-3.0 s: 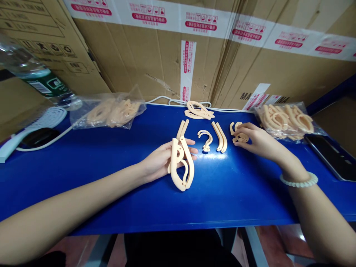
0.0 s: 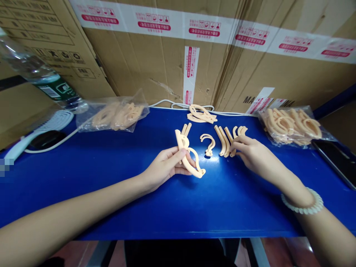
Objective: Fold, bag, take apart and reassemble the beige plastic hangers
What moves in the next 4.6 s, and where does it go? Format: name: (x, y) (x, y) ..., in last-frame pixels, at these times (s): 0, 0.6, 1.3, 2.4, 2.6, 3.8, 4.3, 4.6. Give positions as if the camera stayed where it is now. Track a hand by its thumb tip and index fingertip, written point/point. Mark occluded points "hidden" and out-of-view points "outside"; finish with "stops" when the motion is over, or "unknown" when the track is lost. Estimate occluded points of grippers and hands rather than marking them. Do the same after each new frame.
beige folding hanger body: (187, 157) (183, 154) (188, 155) (195, 163) (195, 166) (195, 166) (176, 166) (178, 162)
beige hanger hook: (196, 156) (192, 152) (203, 159) (186, 183) (185, 183) (190, 197) (192, 171) (195, 165)
small beige hanger clip: (184, 142) (181, 139) (196, 145) (216, 173) (218, 184) (214, 169) (238, 134) (241, 134)
left hand: (189, 147)/(192, 158) (189, 148)/(192, 147) (190, 159)/(193, 152) (192, 166)/(198, 158) (194, 169)/(191, 165) (196, 170)/(198, 173) (188, 151)/(191, 152) (185, 147)/(187, 150)
right hand: (240, 150)/(231, 153) (238, 151)/(229, 151) (216, 172)/(200, 166) (209, 169)/(200, 169) (206, 172)/(199, 175) (216, 174)/(208, 173) (243, 137)/(235, 138) (252, 139)/(237, 140)

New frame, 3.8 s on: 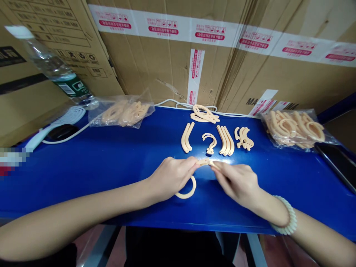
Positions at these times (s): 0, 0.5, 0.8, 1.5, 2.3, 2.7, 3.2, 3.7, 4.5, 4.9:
beige folding hanger body: (197, 162) (179, 162) (181, 158) (188, 164) (183, 164) (184, 164) (176, 133) (183, 134) stops
beige hanger hook: (191, 191) (193, 166) (196, 162) (210, 159) (212, 165) (214, 165) (217, 140) (211, 140) (210, 137) (210, 137)
small beige hanger clip: (214, 165) (239, 134) stops
left hand: (197, 165)/(200, 169) (190, 148)/(193, 150) (188, 144)/(189, 147) (192, 152)/(189, 141) (197, 180)/(192, 186) (196, 179)/(192, 187) (183, 149)/(189, 151) (184, 152)/(188, 152) (194, 178)/(200, 156) (194, 179)/(201, 155)
right hand: (216, 170)/(209, 169) (245, 137)/(236, 138) (254, 140)/(239, 140) (205, 181)/(202, 177) (198, 187)/(200, 184) (199, 189)/(198, 186) (212, 155)/(207, 152) (210, 153)/(206, 149) (209, 158)/(206, 156) (237, 146)/(232, 137)

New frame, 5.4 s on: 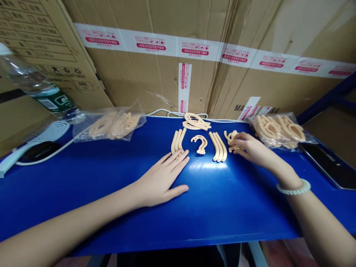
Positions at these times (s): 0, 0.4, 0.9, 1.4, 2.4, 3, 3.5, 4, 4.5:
beige folding hanger body: (196, 121) (196, 121) (196, 121) (196, 121) (199, 123) (199, 131) (199, 169) (185, 148) (186, 155)
small beige hanger clip: hidden hidden hidden hidden hidden hidden hidden (214, 163) (230, 148)
beige curved hanger arm: hidden hidden hidden hidden hidden hidden (198, 183) (195, 173) (194, 176)
small beige hanger clip: hidden hidden hidden hidden hidden hidden hidden (192, 143) (197, 152)
beige hanger hook: hidden hidden hidden hidden hidden hidden hidden (189, 158) (188, 166)
left hand: (188, 187)/(191, 158) (188, 187)/(192, 159) (185, 174)/(189, 155) (184, 168)/(186, 152) (200, 130)/(208, 120) (202, 137)/(209, 124) (195, 175)/(198, 161) (184, 155)/(182, 156) (187, 160)/(185, 160)
right hand: (234, 148)/(229, 147) (245, 154)/(233, 143) (239, 152)/(228, 145) (236, 151)/(228, 145) (229, 146)/(223, 145) (216, 155)/(215, 141) (203, 171)/(208, 180) (208, 161)/(211, 165) (212, 158)/(214, 153)

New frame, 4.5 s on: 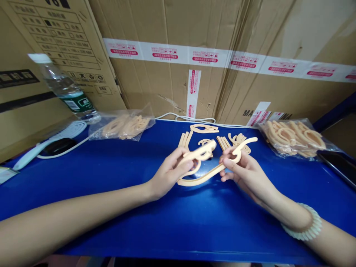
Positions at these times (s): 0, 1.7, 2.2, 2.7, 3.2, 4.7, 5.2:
beige folding hanger body: (194, 156) (185, 199) (180, 178) (189, 176) (191, 176) (188, 168) (189, 168)
small beige hanger clip: (242, 148) hidden (247, 133) (250, 146) stops
beige curved hanger arm: (202, 179) (205, 183) (186, 185) (199, 178) (202, 176) (236, 159) (212, 145)
small beige hanger clip: (206, 154) hidden hidden (191, 163) (194, 163) (190, 151) (191, 152)
beige hanger hook: (196, 167) hidden hidden (194, 183) (199, 183) (197, 169) (198, 169)
left hand: (195, 160)/(193, 161) (208, 180)/(197, 192) (200, 164)/(202, 168) (197, 159)/(200, 156) (198, 158)/(202, 155) (194, 154)/(195, 163) (196, 154)/(195, 165)

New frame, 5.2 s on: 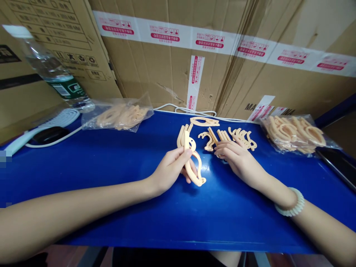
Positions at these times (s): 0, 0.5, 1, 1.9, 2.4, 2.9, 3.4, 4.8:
beige folding hanger body: (190, 161) (191, 161) (193, 155) (192, 155) (196, 155) (199, 154) (201, 167) (179, 167)
beige curved hanger arm: (214, 138) (219, 139) (221, 140) stops
small beige hanger clip: (192, 145) (193, 144) (200, 145) (201, 144) (207, 144) (226, 169) (229, 184) (240, 135)
beige hanger hook: (199, 162) (200, 161) (200, 163) (208, 161) (211, 178) (204, 185) (189, 185) (193, 170)
left hand: (197, 147)/(196, 158) (198, 150)/(198, 156) (197, 153)/(202, 151) (197, 151)/(200, 148) (197, 154)/(202, 151) (198, 157)/(205, 150) (198, 167)/(200, 164) (190, 150)/(189, 148)
right hand: (224, 154)/(215, 157) (219, 156)/(216, 157) (213, 177)/(201, 167) (211, 177)/(204, 175) (219, 174)/(209, 155) (223, 157)/(221, 148) (214, 169)/(210, 178) (251, 138)/(242, 139)

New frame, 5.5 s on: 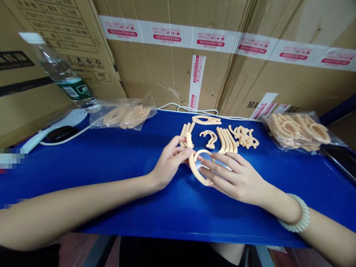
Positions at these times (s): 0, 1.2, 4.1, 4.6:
beige folding hanger body: (192, 162) (185, 158) (182, 132) (179, 130)
beige hanger hook: (205, 156) (223, 162) (209, 137) (209, 137)
left hand: (195, 147)/(190, 144) (206, 177)/(200, 180) (181, 147)/(183, 143) (188, 167)/(195, 144)
right hand: (210, 179)/(200, 174) (209, 185)/(210, 181) unknown

